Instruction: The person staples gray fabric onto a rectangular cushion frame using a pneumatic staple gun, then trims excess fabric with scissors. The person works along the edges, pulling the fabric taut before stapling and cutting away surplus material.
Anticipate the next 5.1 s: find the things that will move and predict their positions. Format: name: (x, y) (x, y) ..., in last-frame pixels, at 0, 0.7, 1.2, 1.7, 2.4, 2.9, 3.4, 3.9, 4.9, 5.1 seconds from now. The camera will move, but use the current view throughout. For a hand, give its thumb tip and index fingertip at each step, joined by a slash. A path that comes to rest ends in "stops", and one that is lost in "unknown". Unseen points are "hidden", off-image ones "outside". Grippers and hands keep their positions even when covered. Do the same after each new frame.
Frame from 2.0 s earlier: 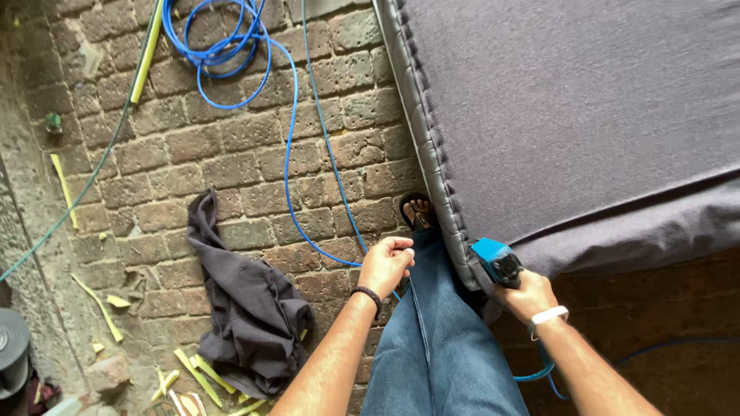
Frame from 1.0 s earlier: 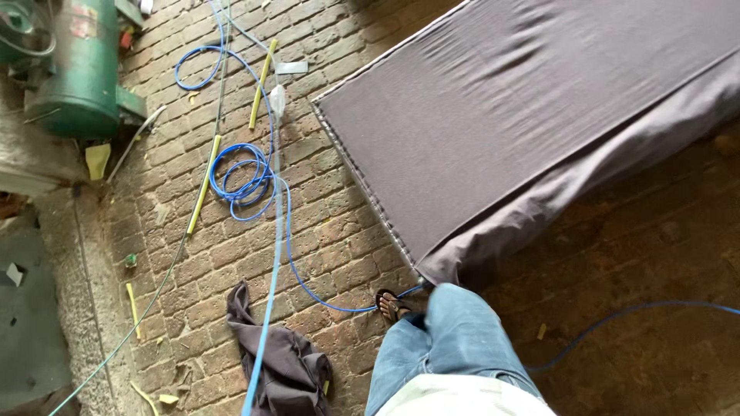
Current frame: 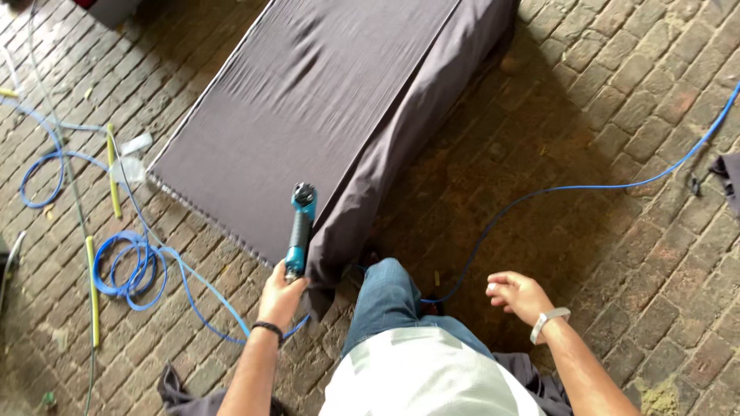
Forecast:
blue pneumatic staple gun: (302, 229) (385, 37) outside outside outside outside outside stops
gray fabric cover: (330, 133) (330, 133) (330, 133) (330, 133) (330, 133) (330, 133) (330, 133) (330, 133) outside outside
light blue air hose: (202, 277) (199, 71) outside outside outside outside outside outside stops
left hand: (306, 279)/(297, 263) (373, 97)/(367, 79) outside outside outside outside outside outside outside outside
right hand: (493, 284)/(490, 279) (485, 152)/(484, 150) (615, 97)/(605, 103) (678, 0)/(663, 10) outside outside outside outside outside outside

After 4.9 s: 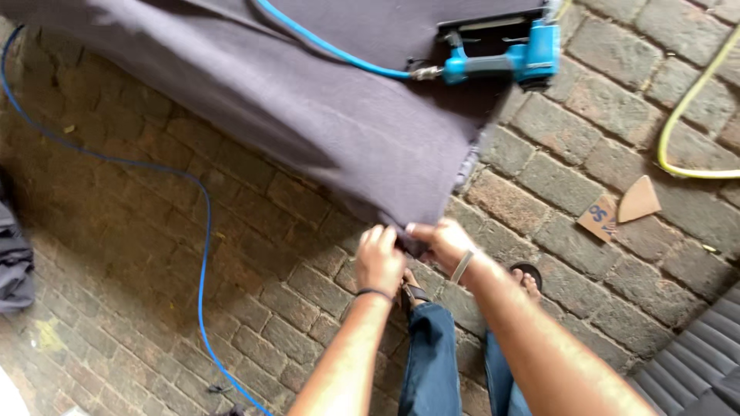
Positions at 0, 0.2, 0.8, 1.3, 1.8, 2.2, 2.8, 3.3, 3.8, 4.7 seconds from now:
large brass-handled scissors: outside outside outside outside outside (490, 259) (447, 211) (389, 175) (339, 155) (319, 130)
gray fabric strip: hidden hidden hidden hidden hidden hidden (347, 223) (343, 237) (309, 254) (276, 141)
gray fabric cover: (335, 81) (333, 62) (438, 52) (400, 160) (355, 14) (343, 91) (389, 23) (361, 10) (315, 0) outside
left hand: (395, 245)/(395, 241) (390, 268)/(390, 267) (417, 271)/(413, 251) (404, 268)/(399, 243) (428, 283)/(414, 263) (415, 279)/(411, 267) (391, 286)/(391, 280) (376, 304)/(375, 297) (329, 339)/(329, 335) (287, 150)/(290, 144)
right hand: (410, 230)/(412, 232) (446, 265)/(442, 259) outside outside outside (498, 304)/(509, 305) (453, 245)/(479, 250) (382, 202)/(399, 200) (331, 181)/(354, 187) (303, 156)/(325, 163)

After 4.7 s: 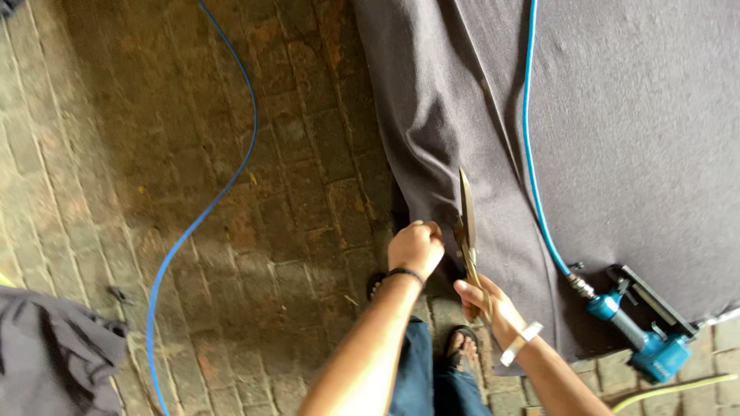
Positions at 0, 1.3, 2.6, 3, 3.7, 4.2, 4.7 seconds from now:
large brass-handled scissors: (468, 245) (408, 134) (391, 82) (389, 75) outside outside outside
gray fabric strip: (428, 220) (392, 204) (377, 126) (374, 115) (342, 77) (312, 43) outside
gray fabric cover: (567, 150) (539, 83) (512, 10) (508, 3) outside outside outside
left hand: (433, 241)/(436, 232) (371, 245)/(376, 241) (377, 94)/(381, 89) (379, 86)/(377, 91) (329, 97)/(322, 102) (267, 108)/(270, 110) outside
right hand: (459, 280)/(465, 295) (407, 177)/(425, 202) (397, 141)/(407, 167) (388, 131)/(395, 158) (348, 37)/(361, 64) outside outside

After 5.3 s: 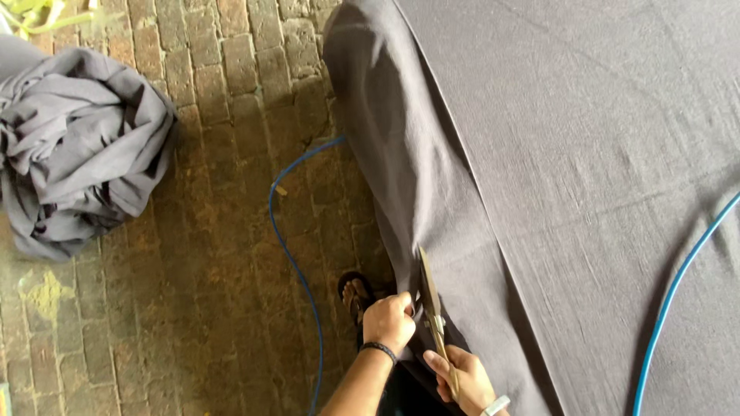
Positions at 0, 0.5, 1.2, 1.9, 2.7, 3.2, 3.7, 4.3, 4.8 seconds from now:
large brass-handled scissors: (436, 320) (413, 230) (377, 146) (358, 74) (355, 51) (324, 11) (338, 36) outside (367, 33)
gray fabric strip: (405, 277) (389, 265) (367, 233) (334, 93) (335, 84) (306, 59) (293, 54) (295, 53) (301, 69)
gray fabric cover: (567, 196) (529, 181) (514, 119) (486, 8) outside outside outside outside outside
left hand: (405, 310)/(410, 310) (389, 311)/(394, 314) (367, 308)/(376, 306) (343, 108)/(319, 81) (327, 55)/(330, 52) (287, 53)/(288, 47) (244, 42)/(253, 32) (256, 75)/(265, 67) (244, 49)/(233, 41)
right hand: (425, 344)/(433, 360) (403, 254)/(410, 272) (362, 161)/(372, 182) (349, 94)/(359, 118) (345, 69)/(356, 88) (317, 18)/(326, 43) (331, 53)/(337, 75) (327, 19)/(337, 33) (363, 50)/(376, 69)

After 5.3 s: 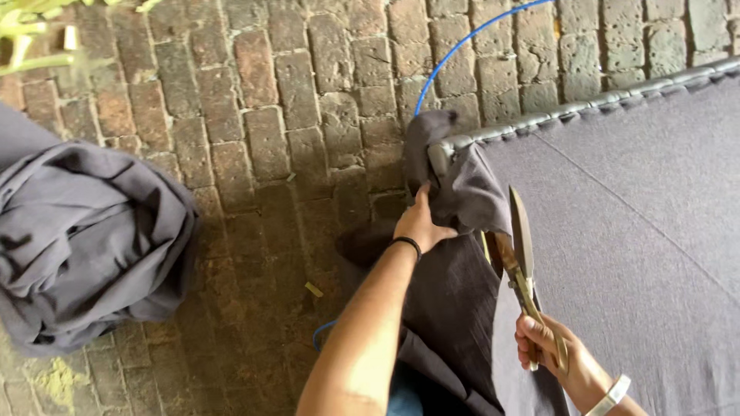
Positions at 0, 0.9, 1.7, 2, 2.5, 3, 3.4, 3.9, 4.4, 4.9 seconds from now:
large brass-handled scissors: (523, 280) (434, 219) (436, 268) (455, 354) outside outside outside outside outside outside
gray fabric strip: (439, 295) (400, 252) (366, 241) (395, 316) outside outside outside outside outside outside
left hand: (447, 231)/(427, 190) (377, 197)/(386, 193) (342, 232)/(355, 242) outside outside outside outside outside outside outside
right hand: (528, 314)/(521, 335) (427, 248)/(443, 274) (420, 299)/(423, 321) (435, 409)/(422, 411) outside outside outside outside outside outside

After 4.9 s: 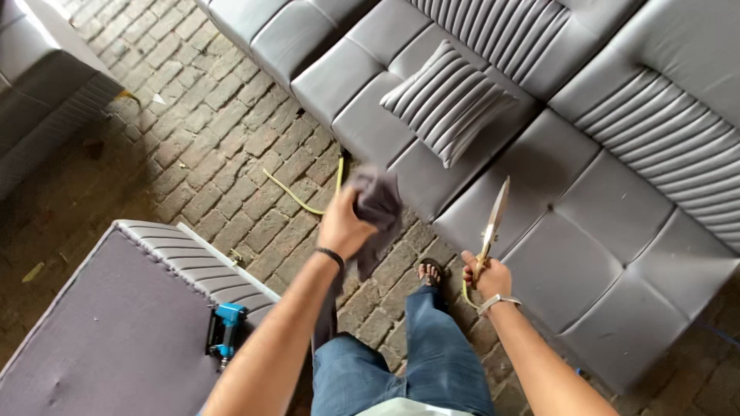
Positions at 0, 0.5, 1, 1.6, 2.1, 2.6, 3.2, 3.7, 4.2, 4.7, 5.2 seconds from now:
large brass-handled scissors: (489, 237) (540, 202) (521, 202) (521, 202) (521, 202) (521, 202) (521, 202) hidden hidden hidden hidden
gray fabric strip: (370, 214) (352, 174) (338, 229) stops
gray fabric cover: (116, 341) (116, 341) (116, 341) (116, 341) (158, 377) (178, 364) (183, 371) (184, 377) (185, 380) (187, 378) (192, 373)
left hand: (375, 226)/(362, 190) (381, 225)/(374, 202) (361, 294)/(358, 290) (292, 368)/(298, 366) (273, 345)/(287, 339) (274, 350)/(282, 344) (263, 352)/(273, 350) (267, 350)/(270, 350) (262, 355)/(264, 356) (261, 355)/(271, 354) (268, 355)/(279, 349)
right hand: (465, 253)/(467, 263) (519, 202)/(520, 214) (476, 215)/(479, 212) (280, 323)/(280, 318) (241, 343)/(240, 342) (236, 356)/(237, 361) (248, 359)/(254, 358) (256, 358)/(266, 364) (253, 366)/(262, 377) (270, 370)/(269, 370) (267, 371)/(270, 375)

